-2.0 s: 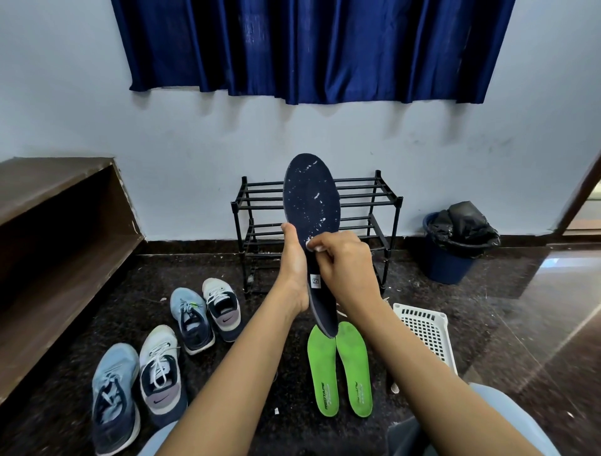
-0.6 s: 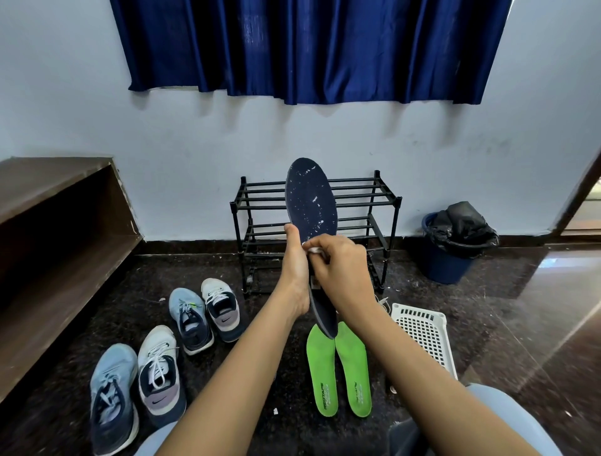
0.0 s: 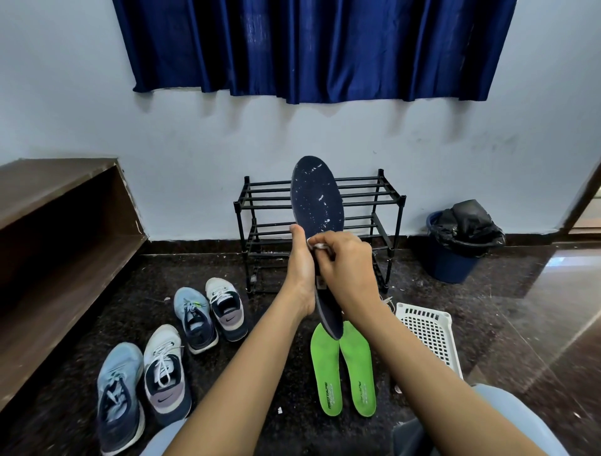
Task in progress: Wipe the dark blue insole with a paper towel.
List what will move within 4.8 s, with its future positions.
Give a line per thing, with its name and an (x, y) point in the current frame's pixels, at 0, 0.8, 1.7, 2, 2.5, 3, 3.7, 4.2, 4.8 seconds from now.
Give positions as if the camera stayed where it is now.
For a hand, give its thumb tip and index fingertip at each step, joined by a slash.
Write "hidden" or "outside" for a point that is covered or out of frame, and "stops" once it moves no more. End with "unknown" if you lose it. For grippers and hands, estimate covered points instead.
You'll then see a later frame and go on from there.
dark blue insole: (319, 233) (317, 242) (328, 262) (320, 244) stops
small white paper towel wad: (319, 246) (316, 260) (330, 248) (317, 262) (317, 261) (321, 256) (320, 259) stops
left hand: (297, 223)/(340, 236) (290, 226)/(338, 243) (314, 233)/(354, 247) (294, 228)/(341, 243) (296, 229)/(339, 242) (306, 228)/(343, 244) (305, 227)/(343, 244) stops
right hand: (321, 249)/(309, 240) (317, 263)/(303, 253) (330, 251)/(318, 243) (320, 267)/(304, 256) (319, 264)/(304, 254) (322, 259)/(310, 250) (323, 262)/(309, 254) stops

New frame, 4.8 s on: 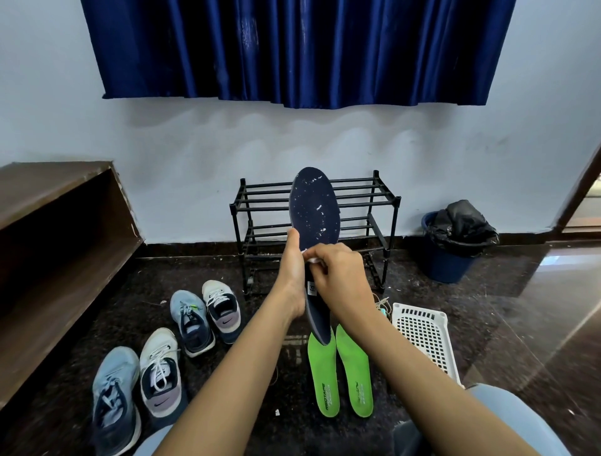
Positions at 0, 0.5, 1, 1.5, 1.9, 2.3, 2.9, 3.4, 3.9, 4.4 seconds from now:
dark blue insole: (314, 242) (315, 239) (322, 257) (323, 254) (321, 256) (312, 264) (312, 266) (310, 265) (310, 245) (318, 261)
small white paper towel wad: (312, 260) (316, 255) (324, 247) (322, 241) (319, 242) (312, 254) (310, 255) (308, 254) (307, 254) (319, 245)
left hand: (296, 227)/(334, 245) (297, 225)/(334, 239) (304, 225)/(335, 234) (306, 227)/(338, 234) (305, 229)/(346, 238) (293, 223)/(334, 232) (294, 224)/(336, 237) (290, 224)/(332, 235) (289, 225)/(333, 236) (297, 224)/(340, 236)
right hand: (316, 264)/(301, 256) (321, 259)/(306, 251) (332, 253)/(318, 245) (335, 246)/(323, 240) (333, 248)/(320, 242) (325, 260)/(312, 254) (325, 261)/(310, 256) (324, 265)/(310, 260) (320, 265)/(307, 259) (331, 253)/(320, 245)

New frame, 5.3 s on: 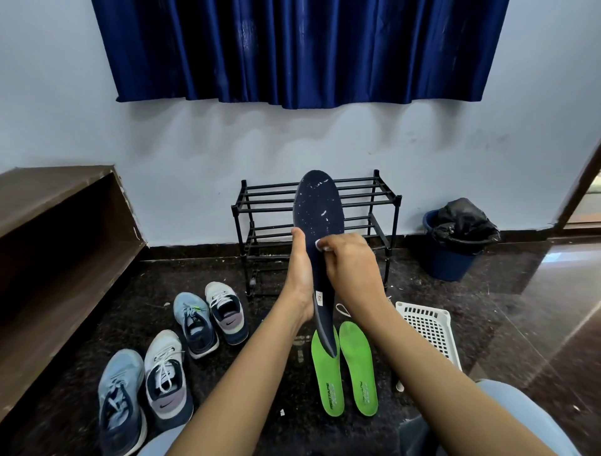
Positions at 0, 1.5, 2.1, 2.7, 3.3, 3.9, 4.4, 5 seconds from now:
dark blue insole: (319, 260) (310, 267) (308, 269) (311, 269) (314, 269) (317, 269) stops
small white paper towel wad: (319, 244) (308, 253) (305, 255) (310, 254) (311, 250) (313, 252) (323, 245) (319, 250)
right hand: (331, 252)/(320, 245) (319, 266)/(306, 260) (315, 267)/(301, 260) (321, 265)/(307, 256) (323, 263)/(309, 254) (324, 267)/(312, 261) (337, 256)/(324, 247) (332, 259)/(319, 252)

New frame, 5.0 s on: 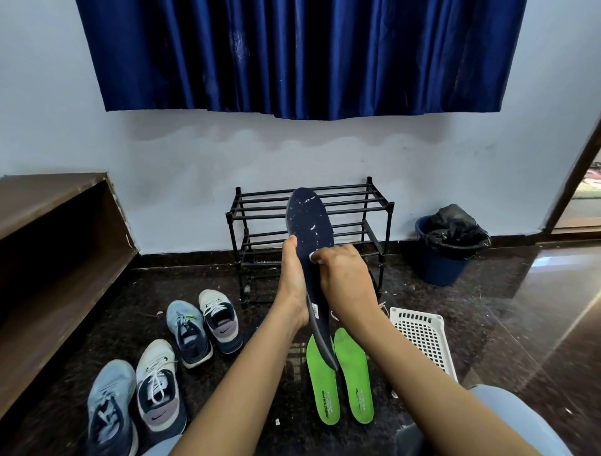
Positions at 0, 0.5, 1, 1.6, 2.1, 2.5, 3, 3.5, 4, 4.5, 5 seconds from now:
small white paper towel wad: (313, 257) (316, 253) (323, 251) (328, 252) (329, 253) (322, 253) (317, 252) (308, 257) (308, 262) (309, 262) (314, 261)
left hand: (299, 236)/(332, 245) (296, 235)/(331, 241) (292, 233)/(326, 241) (291, 231)/(325, 243) (298, 236)/(331, 247) (297, 237)/(331, 246) (293, 235)/(329, 242) (289, 235)/(323, 242) (289, 235)/(325, 242) (284, 234)/(322, 242) (289, 236)/(325, 238)
right hand: (326, 266)/(313, 259) (328, 261)/(316, 254) (335, 257)/(324, 250) (340, 257)/(328, 251) (341, 257)/(328, 253) (334, 259)/(322, 255) (330, 258)/(317, 253) (323, 264)/(310, 259) stops

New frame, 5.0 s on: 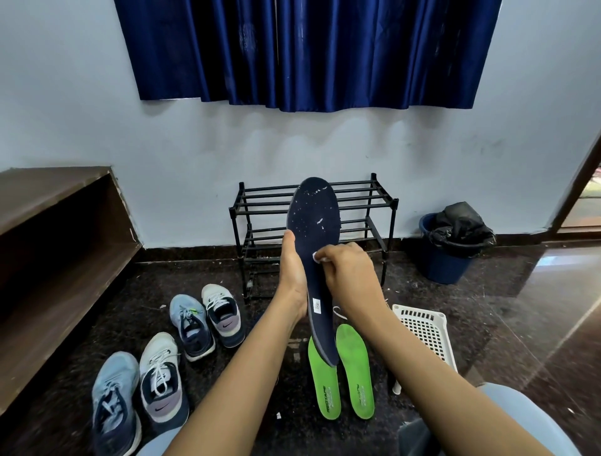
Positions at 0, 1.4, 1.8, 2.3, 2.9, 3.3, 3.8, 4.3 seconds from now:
dark blue insole: (316, 272) (325, 278) (324, 280) (317, 279) (315, 277) (309, 276) (310, 277) (312, 284)
small white paper towel wad: (317, 257) (328, 240) (328, 238) (314, 248) (309, 245) (303, 250) (308, 252) (309, 255)
left hand: (293, 231)/(329, 234) (310, 235)/(343, 238) (309, 237)/(340, 241) (301, 236)/(331, 238) (300, 237)/(329, 236) (293, 233)/(326, 234) (295, 234)/(327, 238) (300, 241)/(327, 250)
right hand: (329, 260)/(316, 254) (341, 247)/(328, 241) (341, 246)/(327, 242) (327, 253)/(312, 249) (322, 251)/(309, 246) (315, 262)/(301, 253) stops

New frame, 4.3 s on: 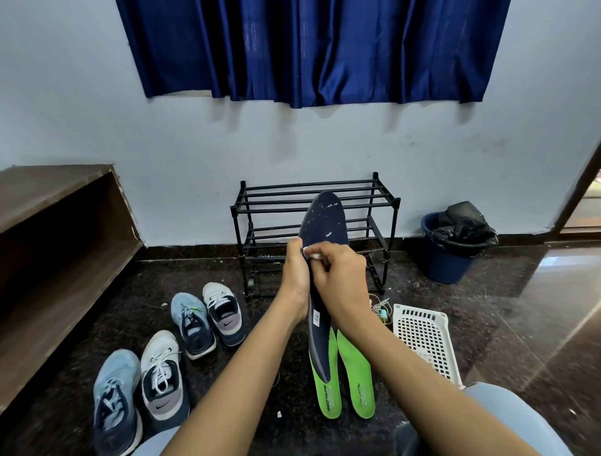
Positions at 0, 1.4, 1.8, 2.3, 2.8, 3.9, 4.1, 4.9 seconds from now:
dark blue insole: (314, 283) (318, 286) (326, 292) (326, 293) (327, 293) (328, 291) (319, 289) (329, 291)
small white paper towel wad: (311, 254) (313, 242) (319, 240) (319, 240) (317, 237) (323, 238) (312, 251) (333, 237)
left hand: (302, 239)/(329, 248) (305, 231)/(340, 242) (316, 236)/(350, 251) (313, 237)/(349, 253) (317, 238)/(349, 253) (310, 233)/(349, 246) (300, 229)/(340, 244) (311, 231)/(347, 248)
right hand: (317, 259)/(304, 249) (320, 251)/(309, 240) (327, 248)/(315, 238) (326, 246)/(315, 237) (325, 246)/(315, 236) (334, 248)/(321, 238) (325, 261)/(312, 254) (345, 243)/(333, 236)

